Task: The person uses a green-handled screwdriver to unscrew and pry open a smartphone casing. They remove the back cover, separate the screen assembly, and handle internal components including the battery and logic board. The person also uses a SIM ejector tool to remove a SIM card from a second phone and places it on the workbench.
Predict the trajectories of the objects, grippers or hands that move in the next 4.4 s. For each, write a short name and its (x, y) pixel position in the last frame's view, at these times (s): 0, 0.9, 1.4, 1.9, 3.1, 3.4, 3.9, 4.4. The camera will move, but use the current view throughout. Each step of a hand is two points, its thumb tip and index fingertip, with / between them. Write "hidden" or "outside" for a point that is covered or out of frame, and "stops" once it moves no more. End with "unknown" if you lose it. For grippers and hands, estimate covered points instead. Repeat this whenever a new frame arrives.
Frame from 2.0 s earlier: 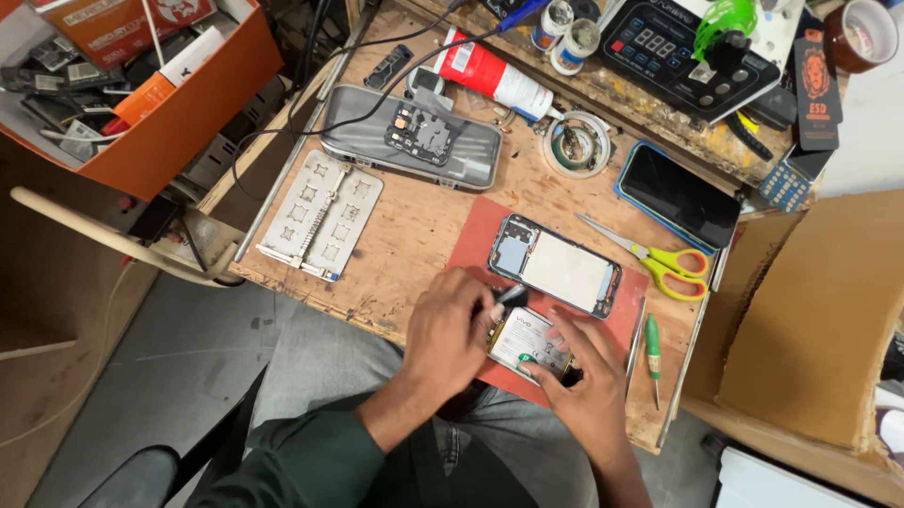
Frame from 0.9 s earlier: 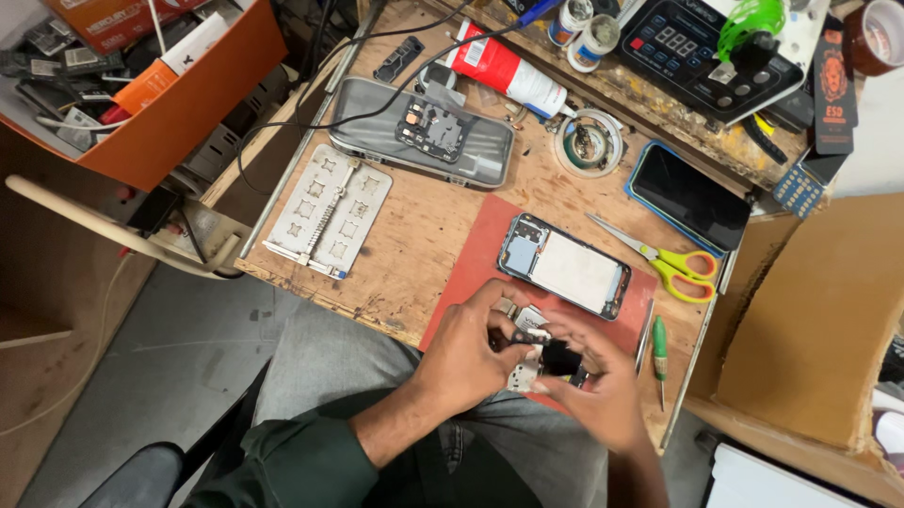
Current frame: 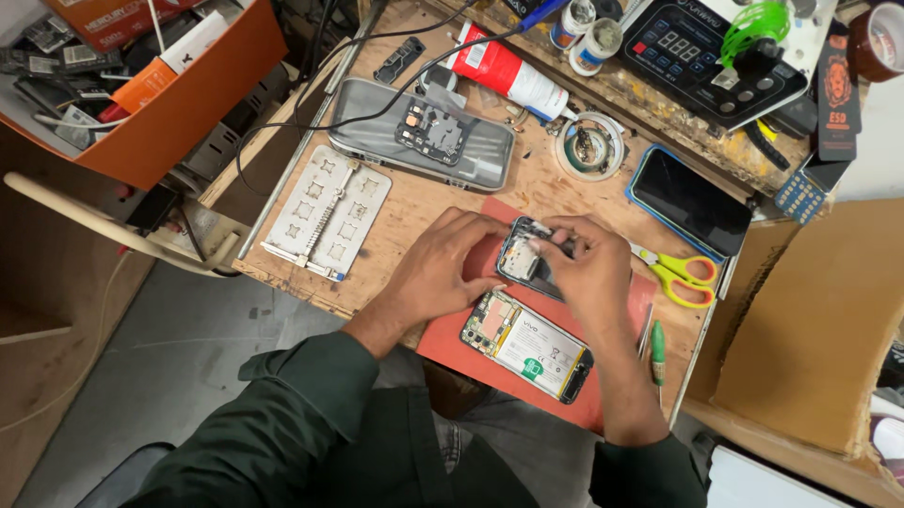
opened smartphone body with white battery: (527, 346) (541, 354) (539, 357) (541, 359) (537, 355) stops
black speaker module: (576, 378) (581, 378) (578, 378) (579, 383) (633, 312) (612, 290) stops
left hand: (497, 288)/(503, 233) (499, 380)/(527, 290) (495, 375)/(518, 291) (496, 376)/(514, 299) (491, 365)/(501, 303) (491, 364)/(499, 303) (490, 363)/(497, 309) (492, 365)/(499, 313)
right hand: (532, 247)/(545, 225) (597, 391)/(602, 354) (617, 377)/(592, 354) (594, 379)/(589, 357) (663, 334)/(670, 324) (625, 316)/(630, 307) (604, 347)/(602, 340) (594, 348)/(587, 337)

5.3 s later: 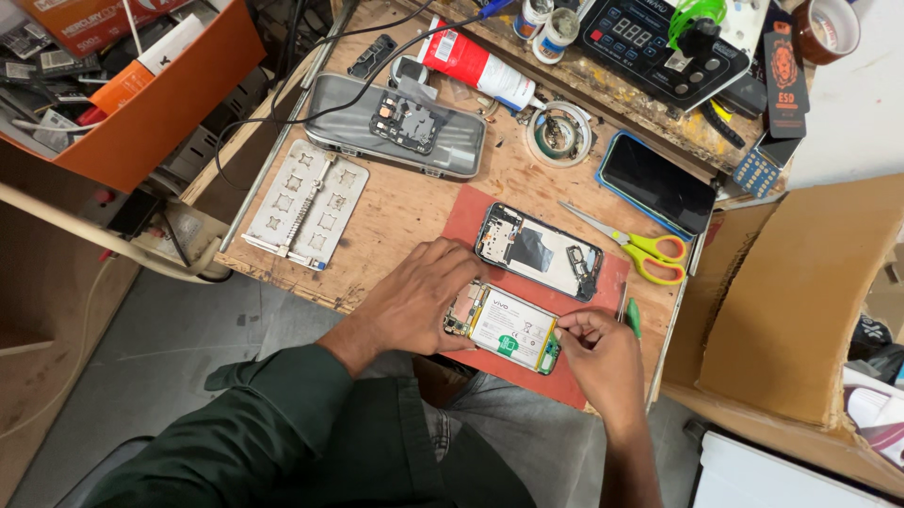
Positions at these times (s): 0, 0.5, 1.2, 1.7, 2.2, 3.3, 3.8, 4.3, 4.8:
left hand: (472, 350)/(484, 278) (464, 313)/(473, 302) (465, 308)/(467, 298) (464, 311)/(467, 299) (473, 327)/(486, 285) (530, 371)/(556, 320) (533, 372)/(554, 319) stops
right hand: (560, 331)/(562, 325) (563, 336)/(567, 326) (560, 333)/(564, 324) (561, 331)/(564, 324) (561, 331)/(562, 327) (567, 370)/(566, 349) (562, 360)/(560, 350) (559, 347)/(553, 350) (579, 350)/(574, 353)

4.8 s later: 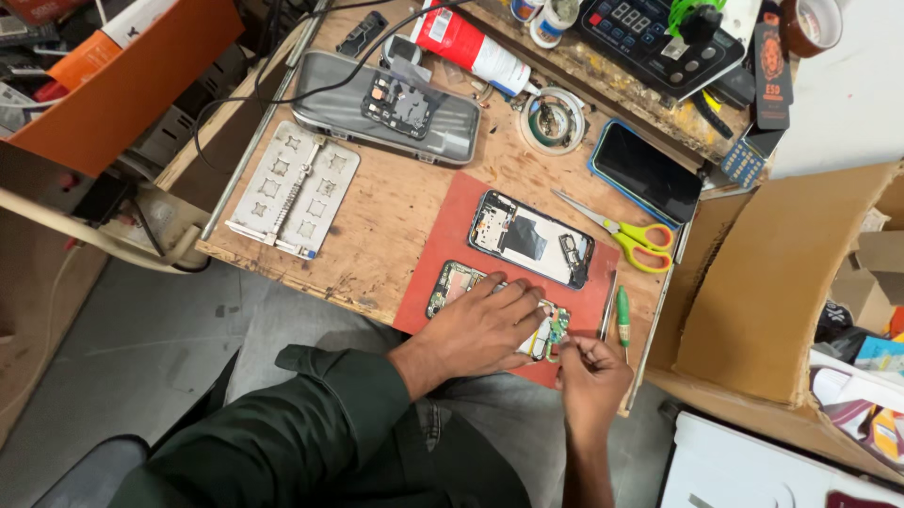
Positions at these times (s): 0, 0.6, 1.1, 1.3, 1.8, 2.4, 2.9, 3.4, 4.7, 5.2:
small green circuit board: (557, 332) (569, 340) (581, 369) (576, 377) (586, 394) (598, 391) (603, 387) (577, 364) (560, 379) (548, 393)
left hand: (523, 360)/(541, 307) (554, 355)/(563, 293) (551, 373)/(574, 330) (552, 388)/(565, 345) (561, 406)/(571, 366) (559, 393)/(572, 366) (559, 394)/(572, 373) (548, 383)/(562, 351) (516, 363)/(555, 365) (529, 370)/(555, 366)
right hand: (568, 338)/(563, 341) (580, 346)/(575, 343) (615, 372)/(623, 347) (613, 375)/(629, 348) (620, 389)/(625, 373) (623, 402)/(634, 383) (617, 404)/(638, 384) (571, 384)/(592, 362) (570, 378)/(574, 362) (565, 389)/(559, 372)

